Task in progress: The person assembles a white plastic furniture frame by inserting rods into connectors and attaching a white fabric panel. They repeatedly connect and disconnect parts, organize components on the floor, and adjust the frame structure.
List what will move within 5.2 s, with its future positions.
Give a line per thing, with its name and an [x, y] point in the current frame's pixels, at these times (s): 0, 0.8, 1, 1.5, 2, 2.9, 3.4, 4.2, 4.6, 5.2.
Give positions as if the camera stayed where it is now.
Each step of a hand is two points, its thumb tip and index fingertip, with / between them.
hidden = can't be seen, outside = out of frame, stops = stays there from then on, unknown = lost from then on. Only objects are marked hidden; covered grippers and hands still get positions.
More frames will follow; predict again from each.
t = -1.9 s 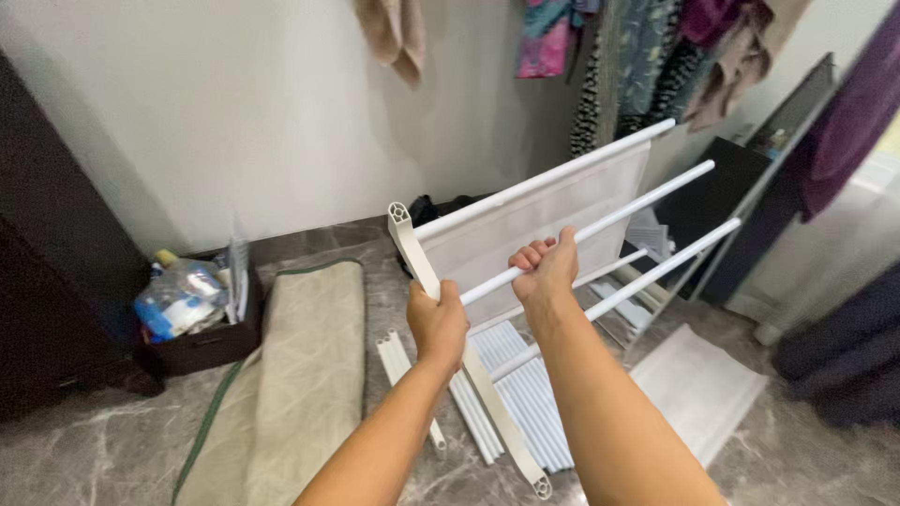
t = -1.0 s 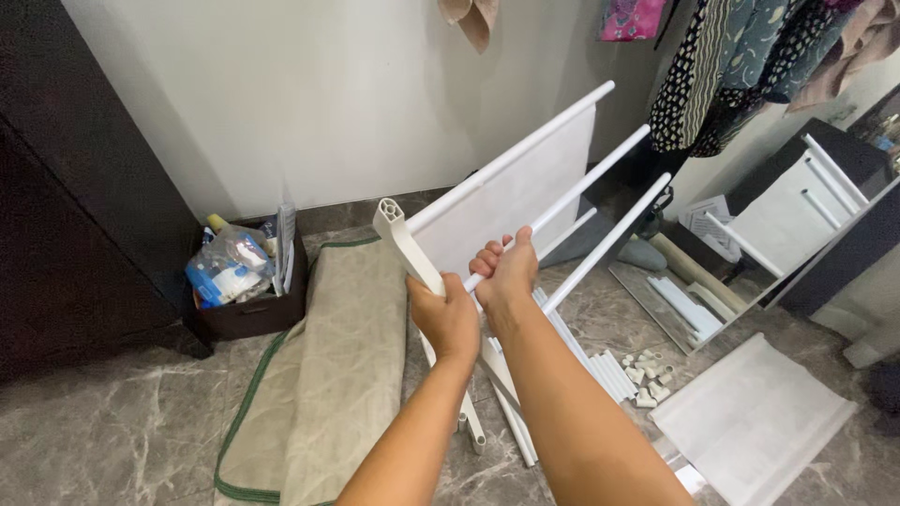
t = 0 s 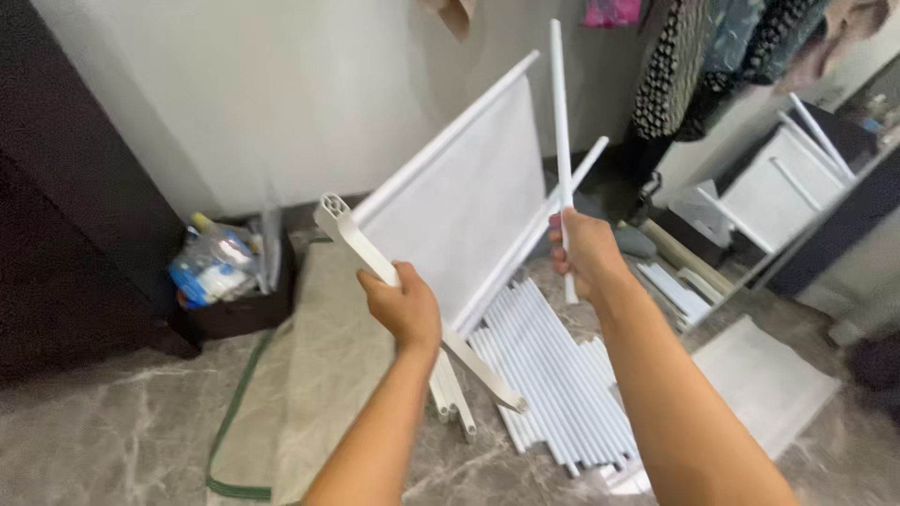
cream plastic side bracket: [418, 306] [461, 304] [478, 312] [501, 331] [503, 336] [507, 336] [494, 335] [483, 332] [503, 320] [525, 324]
white fabric panel: [457, 214] [484, 220] [497, 241] [516, 257] [523, 252] [567, 240] [542, 229] [532, 245] [552, 233] [581, 235]
white rod: [564, 162] [572, 354] [573, 366] [573, 367] hidden hidden hidden hidden hidden hidden
white rod: [534, 236] [545, 263] [564, 268] [593, 291] [604, 293] [638, 273] [621, 278] [593, 324] [572, 360] hidden
white rod: [513, 253] [489, 256] hidden hidden hidden [619, 266] [562, 266] [556, 286] [566, 262] [595, 275]
white rod: [446, 136] [490, 179] [506, 192] [538, 217] [546, 212] [567, 171] [538, 181] [546, 188] [552, 197] [590, 192]
left hand: [397, 266]/[387, 268] [452, 270]/[441, 270] [469, 280]/[457, 277] [497, 300]/[483, 294] [499, 302]/[488, 301] [498, 301]/[490, 299] [486, 304]/[479, 298] [478, 296]/[470, 297] [502, 288]/[493, 286] [524, 289]/[516, 286]
right hand: [570, 214]/[557, 228] [595, 411]/[600, 404] [590, 418]/[592, 406] [589, 420]/[584, 408] [593, 368]/[581, 368] [610, 303]/[587, 317] [601, 301]/[578, 314] [604, 392]/[608, 396] [589, 417]/[594, 406] [596, 393]/[599, 387]

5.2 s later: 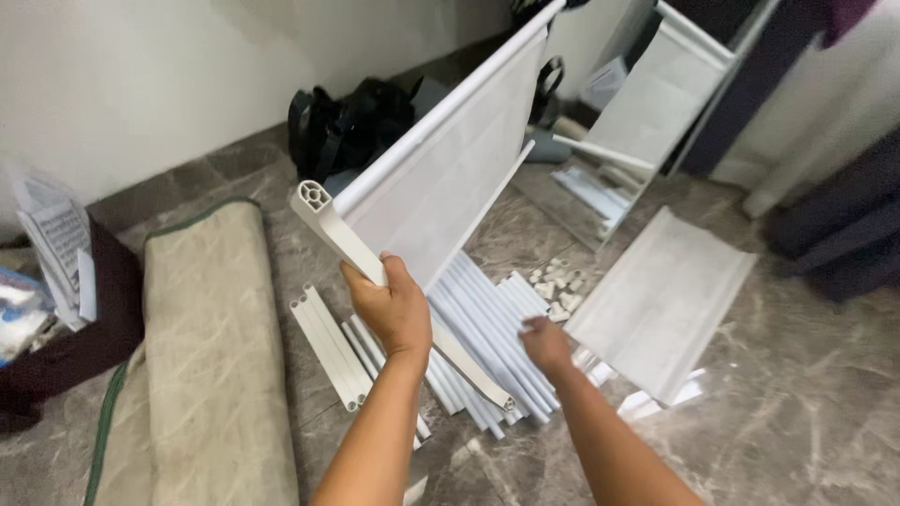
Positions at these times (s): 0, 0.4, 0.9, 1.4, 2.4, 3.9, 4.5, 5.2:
cream plastic side bracket: [399, 302] [503, 322] [839, 392] [896, 397] [624, 221] [563, 189] [561, 182] [720, 245]
white fabric panel: [450, 169] [631, 186] outside outside [740, 55] [620, 68] [612, 48] outside
white rod: [478, 219] [636, 307] outside outside [849, 97] [676, 121] [650, 128] outside
white rod: [450, 104] [750, 96] outside outside [650, 30] [537, 64] [539, 44] outside
left hand: [389, 259]/[381, 255] [529, 263]/[506, 246] outside/[859, 361] outside/[870, 379] [591, 184]/[575, 188] [519, 175]/[510, 179] [517, 168]/[510, 173] [648, 193]/[623, 197]
right hand: [523, 332]/[526, 324] [763, 150]/[683, 185] outside outside [666, 244]/[663, 258] [633, 148]/[646, 140] [616, 141]/[612, 148] outside

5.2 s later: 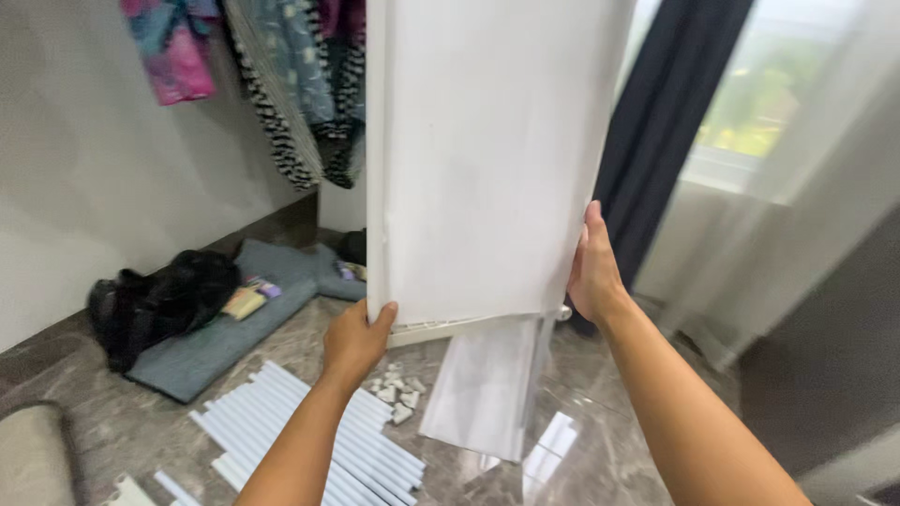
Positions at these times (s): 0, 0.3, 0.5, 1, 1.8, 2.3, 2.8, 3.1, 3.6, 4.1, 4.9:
cream plastic side bracket: [457, 327] [545, 388] [553, 394] [663, 409] [609, 311] [511, 259] [191, 285] [144, 347] [270, 369] [263, 370] [285, 372]
white fabric panel: [485, 155] [568, 205] [562, 229] [551, 217] [515, 173] [342, 153] outside outside [121, 329] [132, 334] [183, 284]
white rod: [588, 218] [646, 298] [631, 339] [578, 386] [576, 406] [552, 397] [414, 377] [439, 402] [359, 422] [364, 425] hidden
white rod: [375, 148] [480, 183] [493, 205] [535, 222] [488, 171] [303, 152] outside outside [55, 328] [80, 341] [132, 272]
left hand: [394, 306]/[387, 311] [481, 354]/[471, 355] [518, 362]/[508, 365] [558, 366]/[562, 361] [538, 315]/[540, 318] [443, 288]/[443, 276] [130, 347]/[128, 339] [119, 400]/[121, 398] [227, 398]/[229, 398] [221, 400]/[226, 402] [234, 388]/[243, 386]
right hand: [593, 210]/[556, 213] [650, 288]/[625, 294] [634, 314]/[612, 323] [571, 320]/[573, 318] [547, 320]/[549, 301] [517, 338]/[521, 325] [442, 396]/[440, 379] [437, 407]/[428, 393] [375, 438]/[367, 428] [372, 452]/[356, 439] [271, 344]/[282, 331]

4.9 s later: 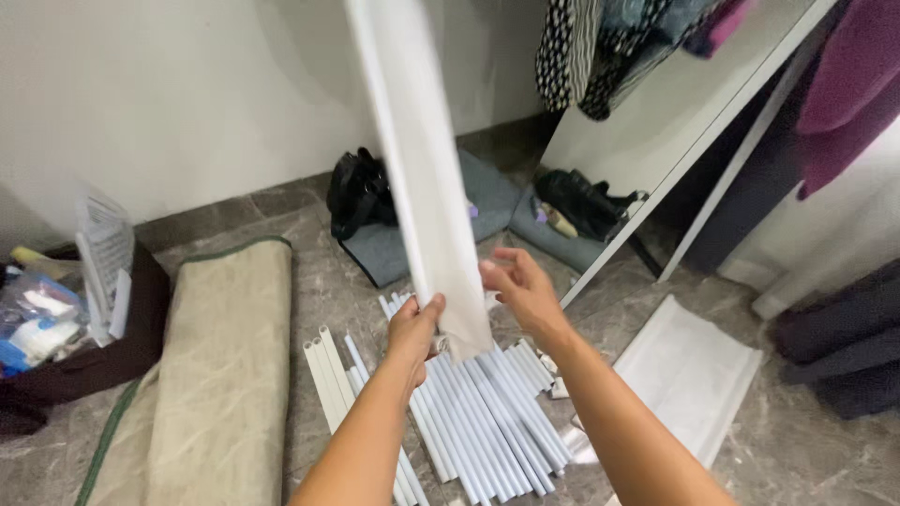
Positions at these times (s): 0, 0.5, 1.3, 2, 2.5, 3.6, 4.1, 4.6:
cream plastic side bracket: [488, 302] [457, 380] [712, 418] [558, 329] [612, 387] [468, 351] [439, 320] [475, 335]
white fabric panel: [426, 176] [681, 248] outside outside outside [788, 347] outside [848, 436]
white rod: [390, 148] [656, 128] outside outside outside [629, 312] [600, 281] [630, 292]
left hand: [440, 297]/[444, 297] [481, 334]/[482, 325] [697, 382]/[724, 348] [531, 330]/[543, 318] [646, 362]/[653, 332] [623, 327]/[644, 306] [603, 292]/[617, 276] [624, 303]/[637, 285]
right hand: [490, 270]/[497, 259] [637, 226]/[672, 208] outside outside outside outside outside [708, 374]/[693, 374]

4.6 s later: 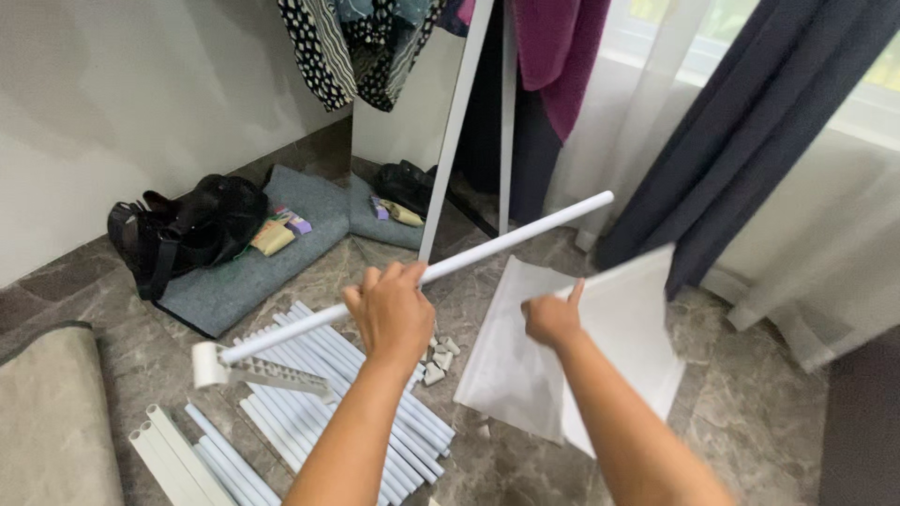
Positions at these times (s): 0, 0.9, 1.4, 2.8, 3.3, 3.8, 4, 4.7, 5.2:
cream plastic side bracket: [267, 374] [375, 368] [464, 391] [479, 408] [498, 423] [465, 419] [478, 439] [292, 430] [302, 426]
white fabric panel: [626, 337] [541, 352] stops
white rod: [419, 277] [351, 185] [329, 151] [613, 206] [621, 184] [594, 193] [675, 219] [362, 329] [386, 368]
left hand: [415, 290]/[424, 269] [346, 238]/[334, 184] [342, 272]/[299, 228] [508, 324]/[478, 308] [495, 309]/[463, 305] [485, 308]/[455, 307] [423, 293]/[403, 303] [218, 328]/[187, 338] [227, 360]/[200, 357]
right hand: [538, 318]/[530, 321] [405, 370]/[393, 334] [359, 401]/[361, 365] [559, 228]/[542, 257] [565, 211]/[545, 252] [548, 216]/[526, 251] [638, 209]/[608, 238] [408, 390]/[417, 384] [408, 412]/[408, 392]

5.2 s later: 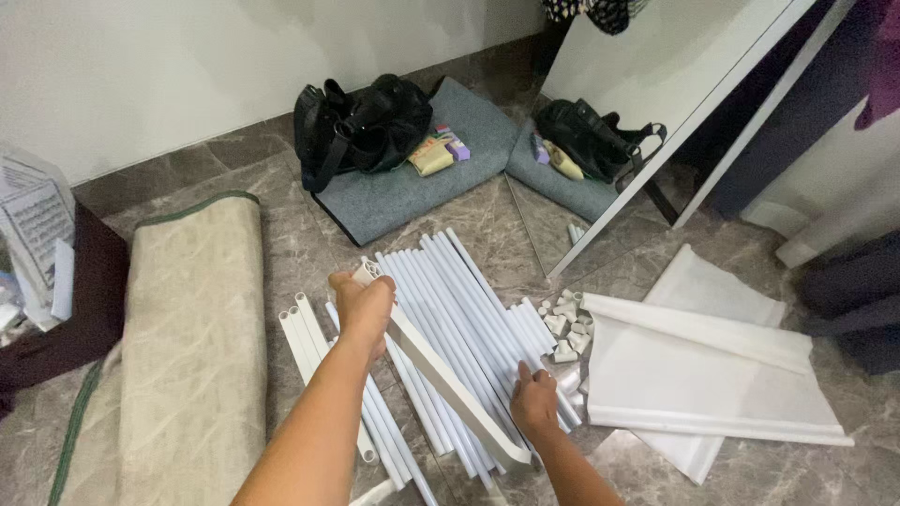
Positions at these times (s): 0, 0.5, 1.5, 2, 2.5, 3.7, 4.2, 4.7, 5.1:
cream plastic side bracket: [443, 377] [450, 371] [539, 331] [705, 353] [269, 309] [300, 406] [305, 388] [268, 413] [268, 413]
left hand: [386, 286]/[358, 273] [396, 286]/[369, 272] [463, 257]/[425, 244] [666, 285]/[628, 264] [351, 279]/[340, 265] [310, 416]/[304, 403] [315, 399]/[311, 391] [358, 292]/[364, 281] [814, 369]/[809, 326]
right hand: [519, 383]/[522, 362] [525, 396]/[508, 366] [566, 368]/[562, 380] [694, 377]/[698, 348] [368, 344]/[382, 316] [354, 417]/[354, 390] [368, 420]/[359, 388] [371, 304]/[365, 294] [792, 385]/[770, 356]

